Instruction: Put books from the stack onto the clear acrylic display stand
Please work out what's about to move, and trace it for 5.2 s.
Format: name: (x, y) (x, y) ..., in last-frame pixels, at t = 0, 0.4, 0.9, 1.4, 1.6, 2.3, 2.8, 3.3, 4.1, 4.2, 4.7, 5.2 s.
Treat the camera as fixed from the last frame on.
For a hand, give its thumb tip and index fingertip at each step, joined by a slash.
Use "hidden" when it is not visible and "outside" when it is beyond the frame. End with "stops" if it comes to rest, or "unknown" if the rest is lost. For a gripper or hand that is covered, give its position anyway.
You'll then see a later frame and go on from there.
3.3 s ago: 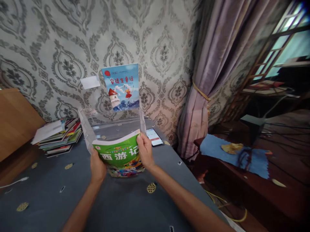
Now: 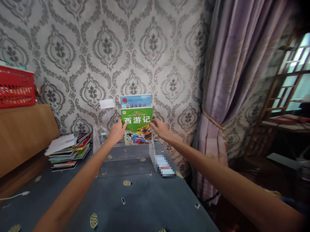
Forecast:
white booklet with grey square: (61, 144) (61, 144) (61, 144) (61, 144) (61, 144) (61, 144) (63, 142) (62, 142) (58, 150) (58, 151) (54, 159) (56, 171)
left hand: (125, 123)/(123, 124) (126, 125)/(123, 123) (126, 127)/(123, 125) (126, 127)/(122, 125) (126, 126)/(123, 125) (106, 151)/(107, 146) (67, 148)/(65, 140) (62, 151)/(66, 145) (59, 164)/(62, 155) (58, 165)/(62, 156) (57, 179)/(63, 168) (58, 189)/(63, 183)
right hand: (150, 122)/(149, 123) (151, 125)/(149, 125) (151, 127)/(150, 126) (154, 130)/(152, 128) (154, 132)/(152, 130) (133, 183)/(129, 185) (127, 190)/(123, 194) (126, 191)/(123, 195) (126, 192)/(124, 196) stops

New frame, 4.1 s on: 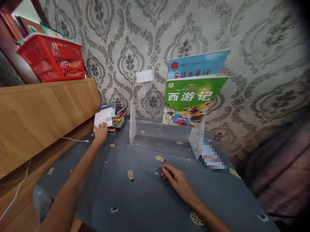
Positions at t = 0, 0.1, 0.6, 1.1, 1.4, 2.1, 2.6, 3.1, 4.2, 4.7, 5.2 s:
white booklet with grey square: (103, 119) (103, 119) (101, 125) (103, 133) (105, 140) (109, 147) (120, 161) (127, 169) (171, 189) (187, 198) (185, 180)
left hand: (104, 129)/(106, 123) (104, 130)/(106, 124) (104, 139)/(107, 133) (105, 146)/(108, 143) (110, 147)/(111, 145) (111, 144)/(106, 140) (116, 154)/(112, 153) (121, 162)/(120, 153) (175, 193)/(171, 176) (181, 189)/(183, 186) (179, 187)/(182, 186)
right hand: (162, 168)/(158, 170) (162, 168)/(158, 170) (162, 169)/(158, 170) (162, 169)/(158, 170) (162, 169)/(157, 169) (162, 169)/(157, 169) (165, 167)/(161, 167) (191, 168)/(187, 167) (201, 165)/(196, 164) (183, 179)/(175, 174) (186, 182)/(180, 173)

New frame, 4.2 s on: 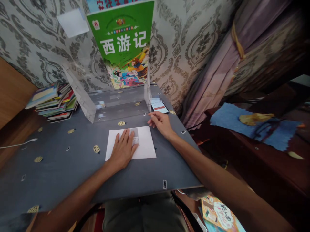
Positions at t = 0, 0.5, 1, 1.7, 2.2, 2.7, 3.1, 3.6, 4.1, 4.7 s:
white booklet with grey square: (131, 143) (140, 145) (139, 136) (150, 143) (153, 144) (151, 144) (151, 149) (143, 147) stops
left hand: (136, 144)/(133, 133) (139, 139)/(141, 136) (138, 138)/(141, 136) (148, 144)/(154, 136) (130, 147)/(134, 137) (133, 146)/(134, 138) (135, 137)/(137, 130) (146, 134)/(146, 126) (146, 132)/(144, 124) (132, 135)/(130, 128)
right hand: (149, 115)/(148, 116) (138, 131)/(134, 130) (141, 132)/(137, 128) (133, 147)/(126, 141) (127, 147)/(125, 136) (159, 136)/(155, 127) (167, 153)/(162, 143) (160, 151)/(154, 149) (149, 129)/(143, 123) (141, 133)/(136, 129)

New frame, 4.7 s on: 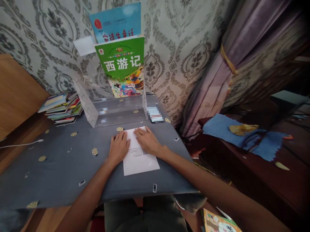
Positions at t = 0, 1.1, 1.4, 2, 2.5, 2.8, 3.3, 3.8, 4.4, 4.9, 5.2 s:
left hand: (128, 139)/(128, 133) (127, 138)/(128, 133) (122, 130)/(124, 125) (122, 132)/(124, 128) (125, 138)/(125, 134) (126, 139)/(126, 134) (128, 139)/(131, 134) (129, 139)/(131, 134) (128, 138)/(130, 133) (125, 165)/(132, 160) (130, 169)/(135, 166)
right hand: (137, 138)/(133, 134) (157, 167)/(150, 157) (128, 145)/(123, 140) (129, 184)/(119, 178) (153, 186)/(142, 174) (151, 164)/(143, 156) (139, 142)/(135, 137) (148, 134)/(145, 130) stops

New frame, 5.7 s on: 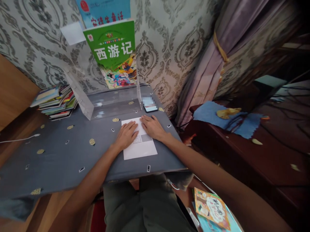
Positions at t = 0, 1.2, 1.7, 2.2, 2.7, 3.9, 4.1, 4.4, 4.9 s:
white booklet with grey square: (138, 137) (138, 136) (136, 141) (134, 137) (134, 141) (129, 129) (134, 135) (135, 136) (135, 133)
left hand: (137, 131)/(138, 125) (143, 159)/(145, 148) (135, 159)/(135, 153) (127, 148)/(130, 140) (135, 157)/(132, 143) (113, 125)/(113, 131) (119, 132)/(119, 134) (123, 137)/(126, 132) (142, 155)/(142, 147)
right hand: (143, 124)/(139, 121) (153, 155)/(147, 149) (141, 166)/(137, 165) (133, 155)/(127, 149) (149, 157)/(146, 145) (142, 130)/(142, 127) (145, 134)/(145, 132) (142, 133)/(140, 129) (120, 132)/(116, 131)

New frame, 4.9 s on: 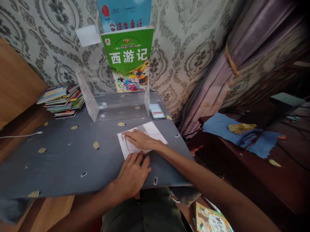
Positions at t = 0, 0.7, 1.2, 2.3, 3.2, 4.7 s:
white booklet with grey square: (141, 140) (135, 145) (137, 141) (138, 144) (137, 143) (131, 122)
left hand: (148, 165)/(148, 157) (127, 152)/(131, 147) (131, 155)/(134, 152) (127, 138)/(125, 129) (124, 128)/(123, 130) (121, 122)/(126, 124)
right hand: (126, 138)/(122, 136) (132, 137)/(129, 137) (125, 137)/(122, 136) (148, 144)/(143, 139) (149, 144)/(143, 140) unknown

